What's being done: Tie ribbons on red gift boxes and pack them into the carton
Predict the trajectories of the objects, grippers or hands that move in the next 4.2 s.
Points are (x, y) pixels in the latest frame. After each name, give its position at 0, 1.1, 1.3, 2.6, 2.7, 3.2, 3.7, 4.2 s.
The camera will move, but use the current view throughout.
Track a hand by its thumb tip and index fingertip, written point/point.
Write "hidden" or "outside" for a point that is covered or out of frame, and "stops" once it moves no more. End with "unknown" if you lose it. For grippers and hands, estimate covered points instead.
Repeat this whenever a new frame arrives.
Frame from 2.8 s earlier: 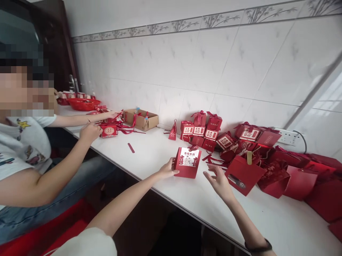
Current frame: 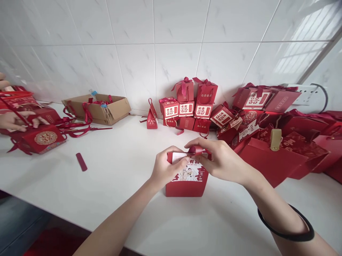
red gift box with white wedding label: (186, 176) (187, 179) (189, 179) (190, 178) (180, 179) (186, 177) stops
right hand: (201, 156)/(186, 151) (194, 156)/(189, 154) (193, 156)/(191, 153) unknown

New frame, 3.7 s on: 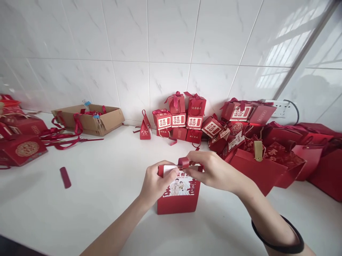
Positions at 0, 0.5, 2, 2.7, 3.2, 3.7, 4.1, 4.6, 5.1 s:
red gift box with white wedding label: (178, 191) (179, 192) (181, 188) (192, 166) (188, 175) (186, 179) (197, 178) (178, 164) (176, 180)
left hand: (177, 169)/(176, 174) (180, 172)/(177, 167) (180, 171)/(173, 171) (166, 168)/(171, 151) (182, 183)/(170, 161) (169, 179)/(168, 164) (180, 177)/(183, 163) (174, 170)/(170, 163) (170, 167)/(165, 155)
right hand: (188, 169)/(183, 166) (183, 160)/(180, 161) (181, 158)/(184, 164) (200, 139)/(197, 145) unknown

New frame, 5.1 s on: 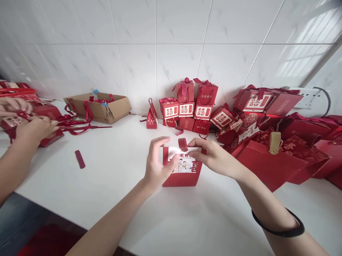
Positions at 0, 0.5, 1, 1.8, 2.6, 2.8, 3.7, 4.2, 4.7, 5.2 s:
red gift box with white wedding label: (182, 167) (179, 173) stops
left hand: (176, 154)/(172, 142) (175, 151)/(175, 153) (178, 152)/(177, 152) stops
right hand: (192, 151)/(188, 153) (187, 150)/(185, 154) (188, 151)/(184, 154) (184, 148)/(182, 149) (188, 153)/(182, 151) (190, 153)/(184, 151) (186, 149)/(186, 150) (189, 155)/(182, 150) (190, 154)/(183, 148) (190, 154)/(184, 152)

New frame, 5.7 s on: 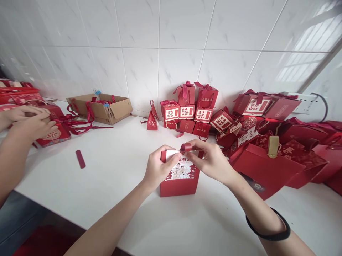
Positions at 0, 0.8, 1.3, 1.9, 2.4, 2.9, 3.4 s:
red gift box with white wedding label: (180, 175) (192, 174) (188, 181) hidden hidden hidden hidden
left hand: (179, 154)/(176, 156) (180, 149)/(187, 151) (190, 168)/(191, 162) outside unknown
right hand: (188, 153)/(184, 152) (193, 146)/(192, 147) (209, 152)/(206, 158) unknown

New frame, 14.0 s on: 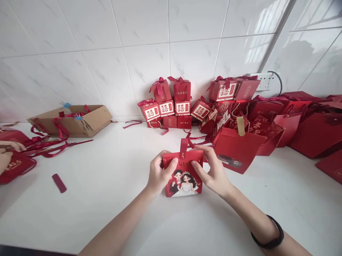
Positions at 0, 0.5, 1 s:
left hand: (177, 159)/(174, 165) (183, 163)/(182, 167) (183, 162)/(178, 171)
right hand: (193, 162)/(192, 153) (189, 165)/(189, 160) (191, 165)/(186, 163)

